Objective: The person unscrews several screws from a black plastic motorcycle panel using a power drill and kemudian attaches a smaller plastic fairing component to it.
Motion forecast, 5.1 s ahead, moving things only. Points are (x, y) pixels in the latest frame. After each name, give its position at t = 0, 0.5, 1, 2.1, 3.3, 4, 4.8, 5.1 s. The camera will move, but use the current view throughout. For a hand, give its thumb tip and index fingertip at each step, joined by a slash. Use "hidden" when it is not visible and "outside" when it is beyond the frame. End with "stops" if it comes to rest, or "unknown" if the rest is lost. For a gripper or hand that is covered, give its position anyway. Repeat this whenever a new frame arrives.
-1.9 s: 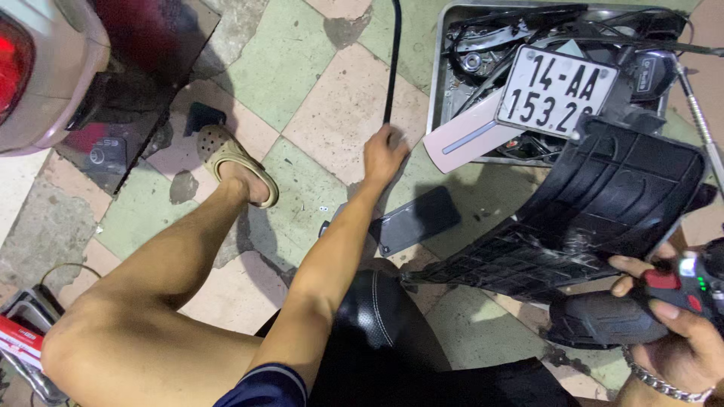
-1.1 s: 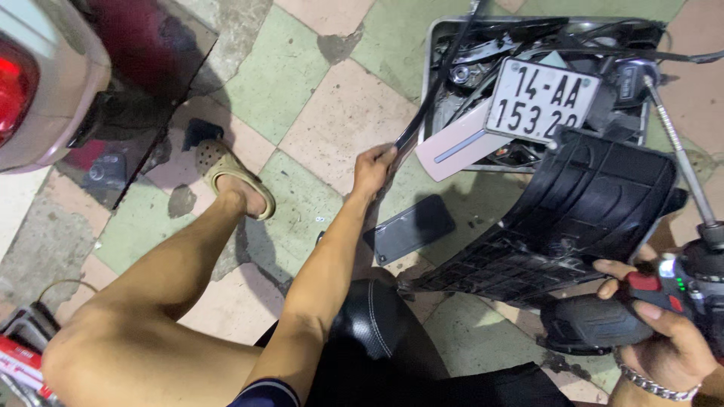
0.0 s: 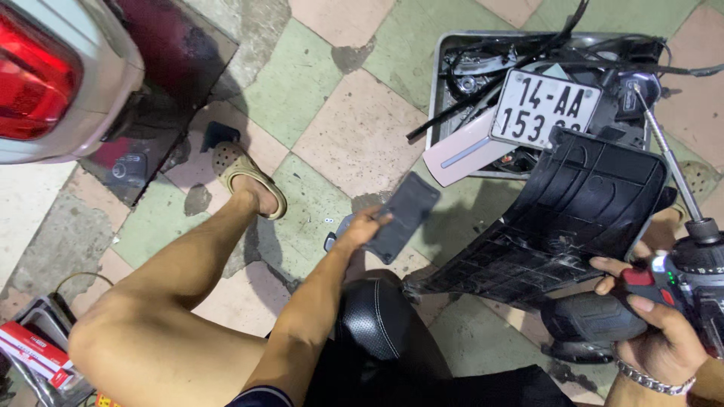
cordless power drill: (677, 285) (687, 289) outside (668, 187) (590, 280) outside outside outside
large black plastic floorboard panel: (557, 226) (540, 227) (514, 187) (449, 89) (477, 315) (484, 279) (494, 220) (497, 216)
flat black rectangular cover: (403, 217) (355, 14) outside stops
left hand: (391, 218)/(385, 209) (371, 146)/(372, 129) (481, 239)/(471, 223) (376, 234)/(416, 205) (354, 284)/(343, 232) (372, 281)/(345, 218) (378, 250)/(345, 207) (377, 252)/(344, 208)
right hand: (636, 310)/(643, 266) (633, 299)/(654, 252) (667, 323)/(696, 249) (627, 222)/(571, 164) (574, 330)/(559, 271) outside outside/(462, 397) outside/(465, 400)

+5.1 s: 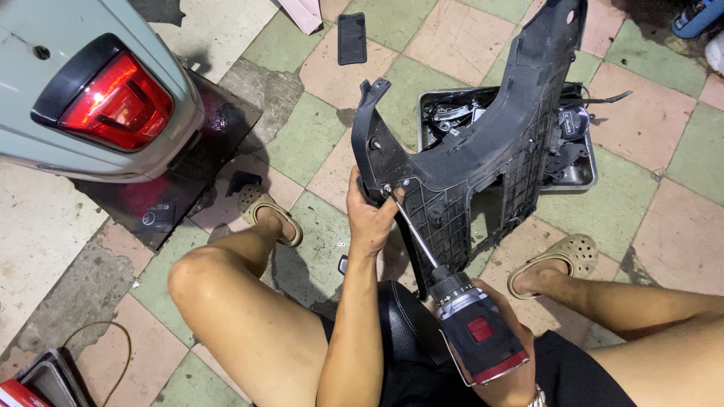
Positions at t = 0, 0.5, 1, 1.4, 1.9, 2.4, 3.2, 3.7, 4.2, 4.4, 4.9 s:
cordless power drill: (475, 328) (482, 316) (497, 315) (517, 323) (539, 310) (541, 303) (548, 294) (517, 293) (515, 291) (511, 290) (526, 265)
large black plastic floorboard panel: (477, 175) (484, 176) (488, 178) (486, 176) (490, 173) (475, 169) (465, 167) (460, 167) (469, 164) stops
small silver screw: (386, 188) (388, 191) (391, 191) (400, 188) (403, 188) (392, 194) (335, 184) hidden hidden hidden hidden
left hand: (404, 189)/(380, 163) (405, 193)/(378, 159) (403, 193)/(379, 158) (401, 189)/(358, 151) (385, 177)/(353, 150) (396, 194)/(395, 176) (332, 181)/(344, 178) (354, 176)/(366, 175) (369, 176)/(378, 173) stops
right hand: (447, 333)/(477, 282) (488, 318)/(487, 261) (474, 312)/(484, 275) (488, 312)/(498, 281) (484, 324)/(489, 294) (500, 328)/(492, 286) (501, 310)/(509, 282) (478, 308)/(484, 291) (474, 308)/(478, 293) (471, 307)/(478, 288) (493, 290)/(495, 272)

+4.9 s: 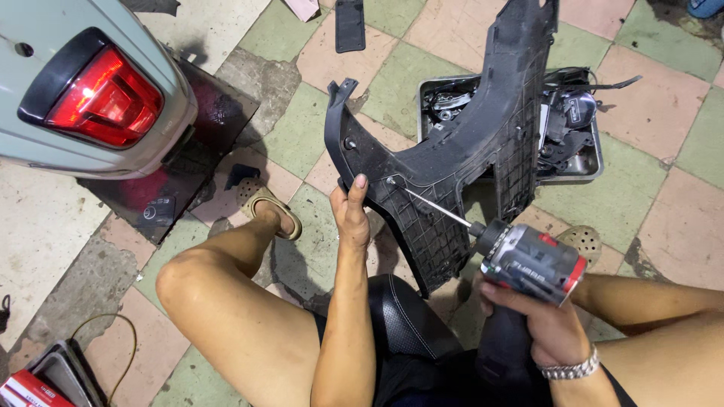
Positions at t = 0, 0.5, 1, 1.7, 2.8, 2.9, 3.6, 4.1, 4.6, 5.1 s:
cordless power drill: (526, 266) (514, 288) (536, 302) (630, 289) (553, 292) (546, 287) (548, 293) (542, 330) (560, 345) (540, 308)
large black plastic floorboard panel: (466, 161) (471, 164) (465, 165) (424, 107) (401, 107) stops
small silver screw: (390, 180) (394, 182) (401, 192) (516, 147) (470, 177) (452, 195) hidden hidden hidden hidden
left hand: (360, 178)/(371, 171) (364, 181)/(372, 172) (357, 182)/(366, 187) (304, 144)/(314, 136) (442, 201)/(454, 208) (439, 217)/(449, 219) (439, 220)/(443, 223) (461, 170)/(466, 166) (446, 241)/(447, 237) (367, 228)/(368, 226)
right hand: (491, 291)/(494, 272) (482, 305)/(487, 277) (493, 317)/(504, 299) (571, 299)/(581, 282) (519, 304)/(523, 293) (511, 301)/(517, 292) (514, 307)/(521, 299) (514, 330)/(531, 330) (511, 339)/(521, 330) (504, 318)/(513, 309)

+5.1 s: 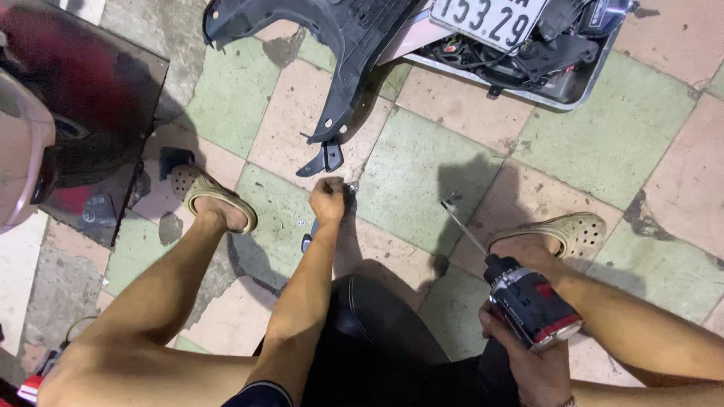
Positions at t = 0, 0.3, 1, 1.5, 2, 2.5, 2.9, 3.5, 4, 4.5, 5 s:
cordless power drill: (529, 305) (525, 297) (516, 285) (526, 288) (520, 275) (528, 307) (532, 300) (509, 308) (477, 302) (478, 301) (494, 304)
large black plastic floorboard panel: (339, 23) (339, 23) (339, 23) outside outside outside outside (374, 81) stops
left hand: (337, 183)/(338, 179) (349, 185)/(351, 177) (311, 190)/(295, 183) (359, 121)/(330, 95) (246, 51)/(254, 34) (306, 184)/(314, 143) (380, 107)/(389, 87) (294, 193)/(287, 199) (317, 181)/(315, 184) (332, 160)/(333, 163) (321, 155)/(324, 159)
right hand: (484, 318)/(497, 303) (481, 311)/(492, 299) (476, 305)/(485, 293) (483, 307)/(491, 295) (477, 300)/(488, 289) (480, 327)/(502, 302) (482, 321)/(500, 297) (466, 330)/(476, 309) (445, 323)/(450, 318) (447, 321)/(451, 315) (460, 326)/(466, 326)

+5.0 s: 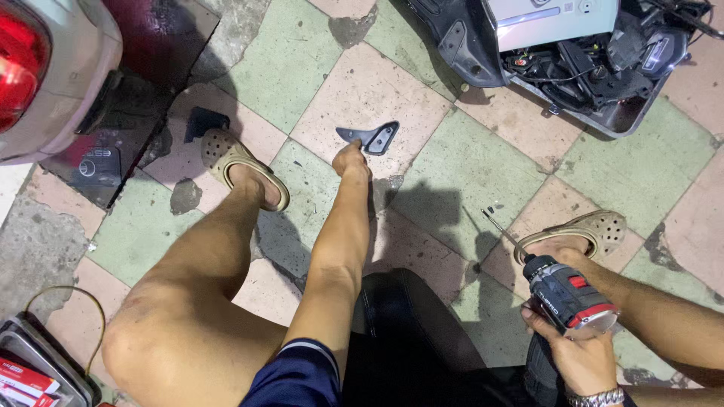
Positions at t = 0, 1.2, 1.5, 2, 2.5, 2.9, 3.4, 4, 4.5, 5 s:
cordless power drill: (567, 296) (490, 237) (481, 230) (473, 225) (478, 207) (485, 222) (479, 229) (492, 229) (488, 219) (487, 215)
small black angled plastic bracket: (372, 137) (431, 196) (431, 197) (431, 198) (430, 201) (430, 198) (425, 187) (423, 187) (331, 207) (329, 212)
left hand: (359, 136)/(359, 142) (427, 194)/(423, 194) (430, 197)/(424, 196) (430, 197)/(424, 200) (428, 197)/(422, 200) (431, 198)/(412, 199) (386, 202)/(384, 196) (408, 200)/(420, 172) (349, 223)/(322, 209) (350, 227)/(311, 214)
right hand: (526, 316)/(532, 316) (471, 258)/(486, 245) (466, 252)/(478, 242) (474, 248)/(484, 218) (479, 229)/(484, 217) (487, 241)/(494, 226) (471, 258)/(469, 243) (482, 258)/(487, 248) (474, 241)/(483, 226) (473, 238)/(477, 230)

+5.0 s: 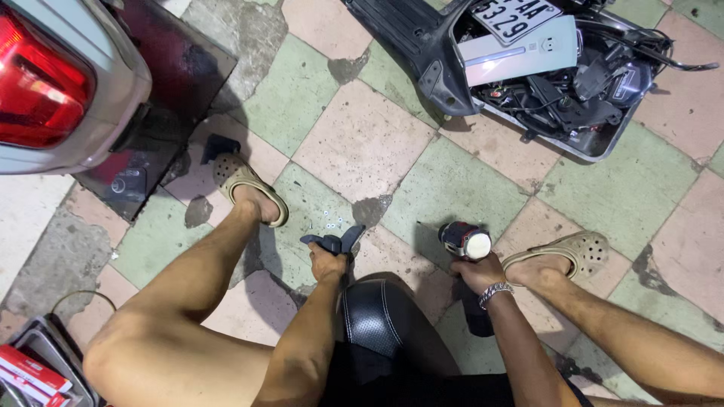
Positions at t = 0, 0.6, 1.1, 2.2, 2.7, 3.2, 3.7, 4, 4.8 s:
cordless power drill: (465, 243) (455, 255) (463, 246) (477, 262) stops
large black plastic floorboard panel: (424, 34) (424, 34) (429, 18) (502, 139) (480, 145) (494, 144) (690, 159) (621, 184) (475, 122)
small black angled plastic bracket: (348, 240) (466, 160) (536, 150) hidden hidden hidden hidden hidden hidden
small black angled plastic bracket: (325, 242) (472, 185) (510, 189) hidden hidden hidden hidden hidden hidden
left hand: (344, 256)/(308, 243) (449, 188)/(425, 162) (465, 81)/(432, 61) (469, 222)/(466, 196) (466, 225)/(469, 215) (468, 196)/(473, 185) (452, 123)/(456, 126) (461, 122)/(468, 128) (352, 153)/(372, 146)
right hand: (454, 266)/(460, 259) (447, 284)/(448, 283) (441, 266)/(437, 259) (506, 182)/(502, 186) (500, 191)/(497, 193) (519, 190)/(516, 193) (683, 232)/(686, 236) (641, 242)/(641, 247) (548, 188)/(548, 175)

